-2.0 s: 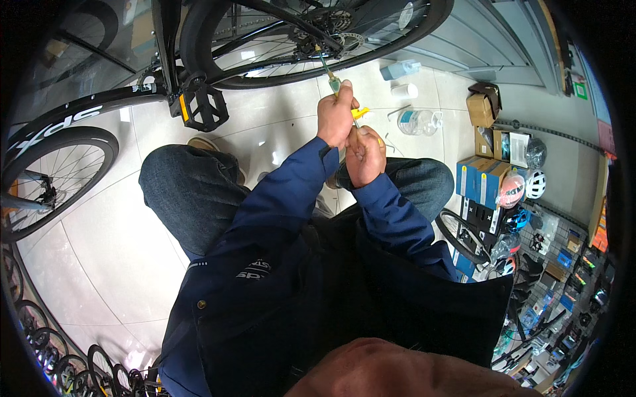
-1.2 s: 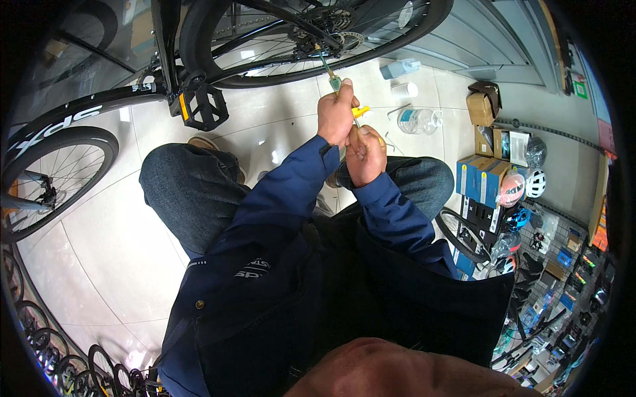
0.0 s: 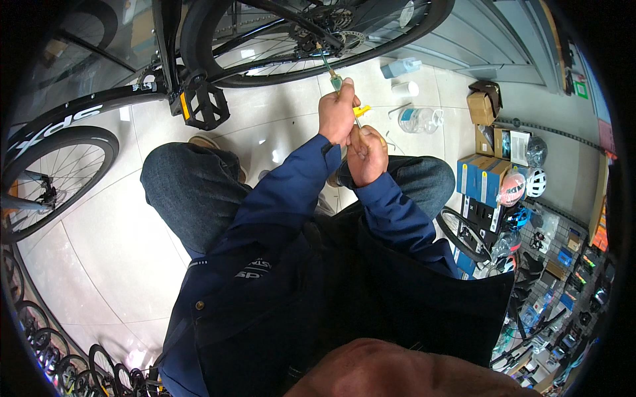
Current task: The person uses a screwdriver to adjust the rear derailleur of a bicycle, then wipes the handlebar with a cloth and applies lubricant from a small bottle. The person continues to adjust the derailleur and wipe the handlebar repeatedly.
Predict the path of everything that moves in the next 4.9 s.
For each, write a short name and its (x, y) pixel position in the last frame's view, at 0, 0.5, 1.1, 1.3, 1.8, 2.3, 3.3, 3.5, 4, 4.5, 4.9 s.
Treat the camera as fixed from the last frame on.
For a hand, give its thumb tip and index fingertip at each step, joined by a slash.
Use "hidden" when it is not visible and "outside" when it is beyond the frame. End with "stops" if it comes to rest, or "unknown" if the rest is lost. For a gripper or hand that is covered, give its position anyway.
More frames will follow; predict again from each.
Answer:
white wiping cloth: hidden hidden hidden hidden hidden hidden hidden hidden (348, 131) (344, 122) (336, 121)
left hand: (347, 81)/(356, 106) (348, 81)/(356, 106) (348, 82)/(356, 107) (348, 81)/(356, 106) (347, 81)/(355, 106) (347, 81)/(355, 106) (346, 80)/(357, 105) (347, 78)/(358, 103) (348, 79)/(359, 100) (325, 78)/(349, 95) (321, 83)/(338, 94)
right hand: (365, 129)/(365, 148) (365, 130)/(366, 149) (365, 131)/(367, 150) (365, 131)/(366, 150) (365, 133)/(367, 151) (363, 134)/(367, 152) (367, 127)/(364, 146) (362, 125)/(360, 123) (356, 129)/(374, 108) (363, 124)/(376, 99) (372, 117)/(380, 90)

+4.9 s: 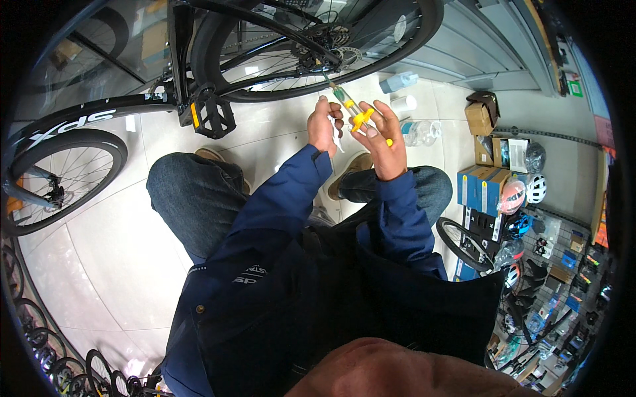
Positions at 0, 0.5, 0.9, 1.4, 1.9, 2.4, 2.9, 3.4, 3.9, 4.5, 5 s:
syringe with yellow plunger: (358, 115) (361, 110) (365, 100) (370, 83) (367, 68) (368, 67) (371, 78) (373, 91) (371, 98) (369, 101) (360, 114)
white wiping cloth: (336, 134) (337, 136) (336, 135) (335, 135) (339, 136) (338, 135) (339, 134) (328, 108) (326, 107) (331, 121) (352, 136)
left hand: (321, 98)/(338, 108) (324, 99)/(338, 107) (326, 100)/(337, 109) (326, 101)/(335, 108) (329, 102)/(338, 110) (329, 102)/(338, 109) (329, 102)/(339, 110) (325, 73)/(338, 76) (327, 71)/(337, 77) (328, 85)/(339, 88) (347, 88)/(363, 105)
right hand: (369, 128)/(376, 102) (379, 122)/(379, 86) (391, 96)/(376, 75) (398, 62)/(374, 58) (381, 39)/(362, 43) (382, 40)/(364, 43) (390, 57)/(370, 54) (393, 82)/(378, 73) (390, 91)/(375, 79) (386, 103)/(377, 85) (367, 125)/(376, 120)

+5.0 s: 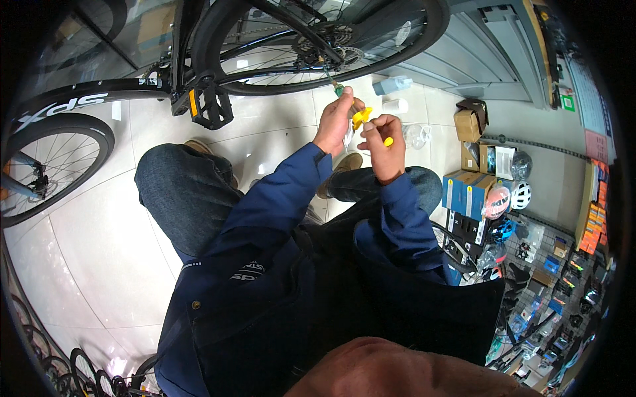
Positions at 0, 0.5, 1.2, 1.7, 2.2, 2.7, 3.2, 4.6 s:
right hand: (365, 125)/(374, 121) (356, 137)/(368, 146) (356, 141)/(369, 149) (356, 141)/(369, 148) (356, 141)/(367, 148) (357, 142)/(371, 150) stops

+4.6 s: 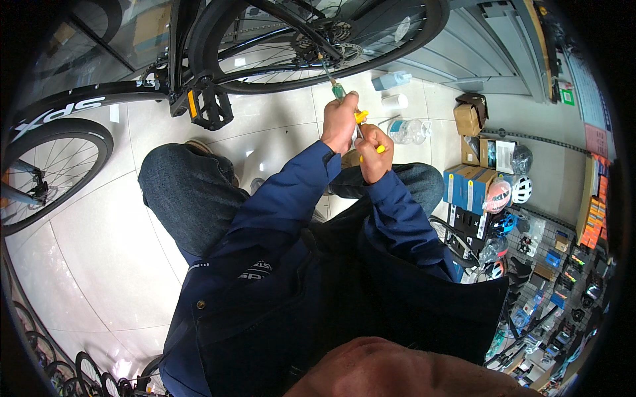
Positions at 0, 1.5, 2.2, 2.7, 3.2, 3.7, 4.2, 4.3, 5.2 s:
syringe with yellow plunger: (357, 116) (365, 101) (374, 81) stops
white wiping cloth: hidden (352, 126) (339, 114) stops
left hand: (355, 93)/(357, 107) (334, 84)/(356, 97) (333, 77)/(338, 79) stops
right hand: (358, 142)/(374, 148) (382, 105)/(380, 84) (399, 64)/(378, 58) (397, 62)/(379, 58) (393, 62)/(379, 61) (390, 62)/(379, 61) stops

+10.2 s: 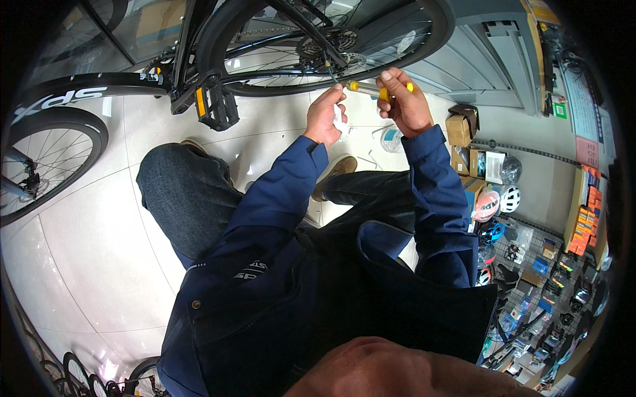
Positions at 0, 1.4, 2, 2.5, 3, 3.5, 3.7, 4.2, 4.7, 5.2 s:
syringe with yellow plunger: (375, 90) (374, 90) (374, 91) (368, 101) (347, 121) (334, 116) (330, 118) (359, 130) hidden hidden
white wiping cloth: (340, 121) (340, 122) (339, 122) (309, 116) (284, 133) (253, 155) (253, 158) (265, 156) (272, 127) (256, 110)
left hand: (339, 86)/(340, 88) (339, 86)/(340, 90) (336, 87)/(339, 88) (289, 89)/(296, 92) (279, 123)/(278, 110) (242, 142)/(248, 140) (242, 144)/(246, 142) (259, 142)/(256, 138) unknown
right hand: (385, 73)/(383, 78) (385, 74)/(383, 80) (387, 74)/(382, 79) (382, 85)/(370, 78) (346, 97)/(332, 97) (319, 98)/(320, 88) (321, 95)/(326, 85) (274, 157)/(261, 135) (277, 113)/(270, 113) (259, 95)/(254, 98)

